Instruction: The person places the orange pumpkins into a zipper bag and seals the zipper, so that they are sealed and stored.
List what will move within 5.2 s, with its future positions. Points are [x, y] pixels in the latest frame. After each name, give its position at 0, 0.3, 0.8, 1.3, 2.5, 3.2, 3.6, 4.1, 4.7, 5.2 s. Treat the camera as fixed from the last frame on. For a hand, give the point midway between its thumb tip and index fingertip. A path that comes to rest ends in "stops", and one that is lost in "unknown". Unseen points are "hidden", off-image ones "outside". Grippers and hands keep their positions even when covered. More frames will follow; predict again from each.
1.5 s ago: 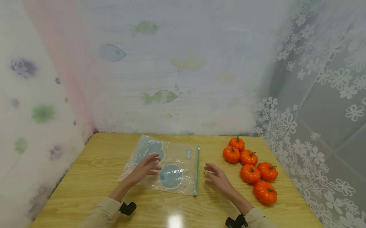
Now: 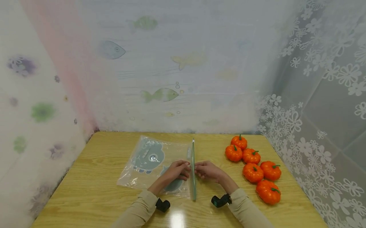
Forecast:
clear zipper bag with blue print: [161, 167] [160, 166] [161, 167] [161, 166] [162, 164] [163, 164] [165, 162] [167, 161] [164, 164] [162, 165]
left hand: [188, 164] [190, 164] [190, 163] [190, 162] [182, 154] [171, 152] [164, 149] [159, 150] [167, 153] [170, 152]
right hand: [191, 168] [190, 168] [190, 164] [189, 163] [189, 156] [194, 158] [198, 161] [199, 161] [196, 158] [201, 158]

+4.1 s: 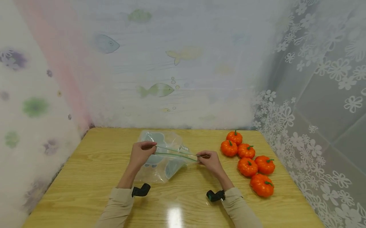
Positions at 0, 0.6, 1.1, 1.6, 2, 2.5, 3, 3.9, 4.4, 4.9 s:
clear zipper bag with blue print: [163, 157] [160, 160] [158, 161] [158, 161] [158, 161] [157, 161] [160, 167] stops
small orange pumpkin: [262, 185] [262, 185] [262, 185] [262, 185] [262, 185] [262, 185] [262, 185] [267, 187] [255, 184] [248, 184]
left hand: [155, 146] [163, 149] [166, 148] [168, 150] [168, 150] [168, 150] [169, 155] stops
right hand: [195, 157] [192, 154] [196, 153] [206, 153] [213, 153] [225, 155] [248, 162] [267, 185] [255, 181] [250, 180]

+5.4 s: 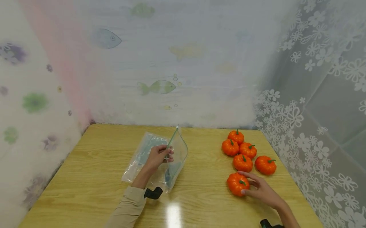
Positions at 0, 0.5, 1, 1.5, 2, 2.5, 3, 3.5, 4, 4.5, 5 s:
small orange pumpkin: [238, 184] [234, 182] [225, 175] [204, 181] [196, 184] [195, 184] [195, 177] [195, 170] [196, 160] [193, 150] [186, 148]
right hand: [238, 180] [234, 178] [228, 172] [213, 178] [201, 180] [195, 181] [196, 175] [195, 169] [198, 159] [195, 149] [187, 147]

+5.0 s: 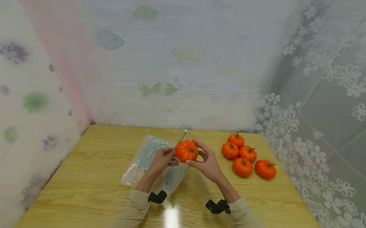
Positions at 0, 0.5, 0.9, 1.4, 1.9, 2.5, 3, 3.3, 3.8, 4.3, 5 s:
small orange pumpkin: [186, 151] [189, 165] [185, 168] [180, 167] [174, 166] stops
small orange pumpkin: [242, 167] [242, 167] [242, 167] [242, 167] [242, 167] [242, 167] [242, 166] [242, 165] [243, 163] [239, 160] [226, 161]
right hand: [188, 150] [187, 163] [184, 166] [179, 164] [212, 152] [243, 165] [242, 164] [243, 164] [243, 162] [239, 159] [227, 160]

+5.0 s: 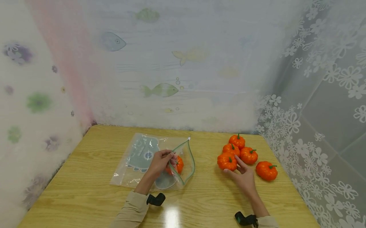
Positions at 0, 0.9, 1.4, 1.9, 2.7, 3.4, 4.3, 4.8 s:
small orange pumpkin: [227, 162] [208, 167] [197, 169] [189, 169] [187, 168] [184, 168] [178, 167] [177, 166]
right hand: [228, 161] [211, 167] [199, 168] [191, 167] [186, 167] [184, 167] [182, 161] [211, 153]

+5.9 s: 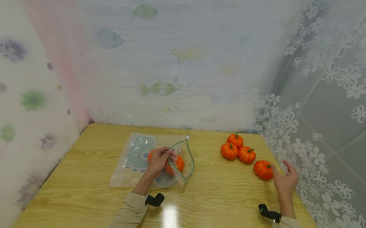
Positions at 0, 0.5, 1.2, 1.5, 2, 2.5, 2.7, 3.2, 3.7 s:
small orange pumpkin: [264, 170] [264, 169] [262, 167] [262, 163] [255, 159] [238, 163] [226, 165] [200, 168] [187, 165]
right hand: [276, 163] [266, 167] [263, 165] [263, 162] [256, 160] [239, 162] [227, 164] [201, 166] [184, 163]

